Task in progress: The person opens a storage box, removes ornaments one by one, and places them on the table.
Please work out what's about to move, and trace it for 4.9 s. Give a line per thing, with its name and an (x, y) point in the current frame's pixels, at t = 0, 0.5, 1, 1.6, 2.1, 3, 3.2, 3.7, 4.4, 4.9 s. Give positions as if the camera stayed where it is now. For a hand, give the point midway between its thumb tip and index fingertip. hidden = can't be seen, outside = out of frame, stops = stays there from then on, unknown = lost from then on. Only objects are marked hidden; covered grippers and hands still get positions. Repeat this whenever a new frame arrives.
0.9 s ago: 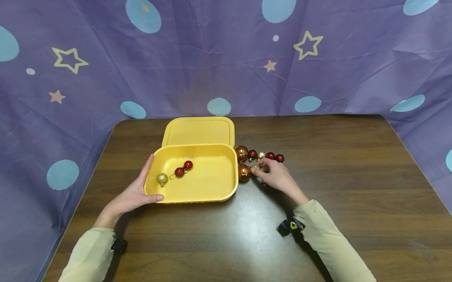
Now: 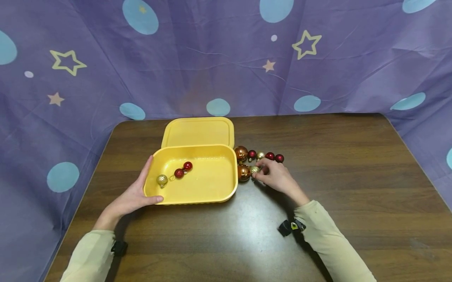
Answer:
right hand: (249, 171) (253, 167) (233, 163) (203, 165) (182, 167) (175, 163) (175, 164) (179, 172) (178, 171) (177, 165)

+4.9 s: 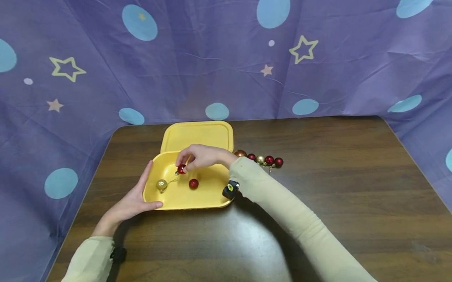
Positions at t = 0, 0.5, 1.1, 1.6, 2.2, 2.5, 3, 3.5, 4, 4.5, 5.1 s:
small shiny red ball ornament: (182, 169) (192, 170) (215, 166) (232, 165) (254, 163) (261, 164) (265, 168) (264, 172) stops
right hand: (177, 169) (188, 169) (210, 165) (228, 164) (249, 164) (257, 164) (260, 168) (258, 172) (258, 173) (263, 169) (242, 173)

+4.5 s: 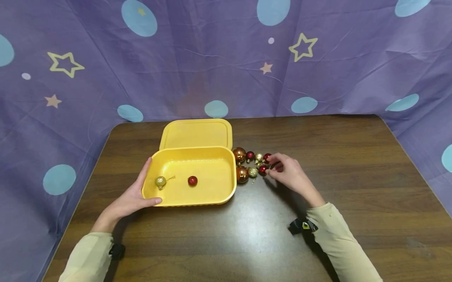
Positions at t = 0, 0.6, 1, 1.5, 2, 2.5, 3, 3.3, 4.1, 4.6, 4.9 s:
small matte red ball ornament: (192, 181) (192, 181) (192, 181) (192, 181) (192, 181) (191, 182) (190, 181) (192, 178) (206, 173) (222, 167) (231, 165)
right hand: (263, 167) (241, 171) (223, 171) (202, 174) (193, 180) (185, 183) (184, 181) (186, 179) (201, 173) (217, 168) (226, 165)

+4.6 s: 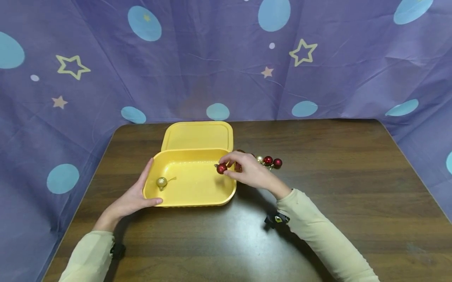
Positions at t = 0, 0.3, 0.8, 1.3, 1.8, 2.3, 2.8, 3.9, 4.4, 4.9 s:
small matte red ball ornament: (222, 168) (231, 166) (249, 163) (268, 165) (271, 167) (270, 172) stops
right hand: (217, 169) (226, 167) (245, 164) (264, 164) (267, 167) (265, 171) (267, 168) (227, 175) (192, 184) (170, 182)

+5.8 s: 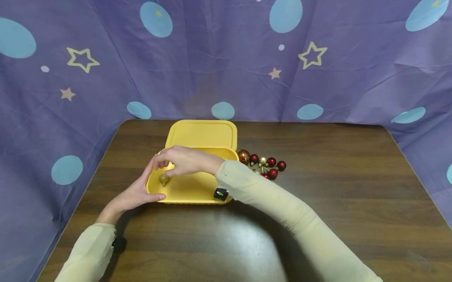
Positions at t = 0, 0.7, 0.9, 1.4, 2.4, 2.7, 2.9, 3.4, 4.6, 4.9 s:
small gold ball ornament with string: (165, 179) (165, 179) (164, 179) (167, 179) (176, 163) (183, 161) (188, 162) (208, 157) (265, 158) (276, 161)
right hand: (155, 173) (160, 176) (158, 180) (161, 179) (173, 164) (179, 162) (184, 163) (204, 158) (261, 158) (272, 161)

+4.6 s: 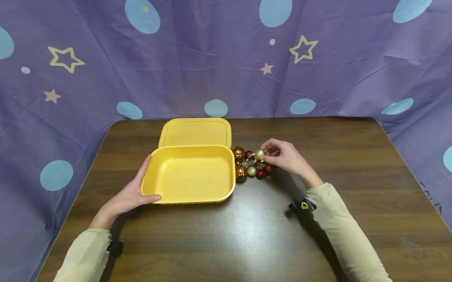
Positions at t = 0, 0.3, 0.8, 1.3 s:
small gold ball ornament with string: (260, 154) (270, 157) (277, 164) (281, 168)
right hand: (256, 155) (267, 158) (272, 163) (276, 167)

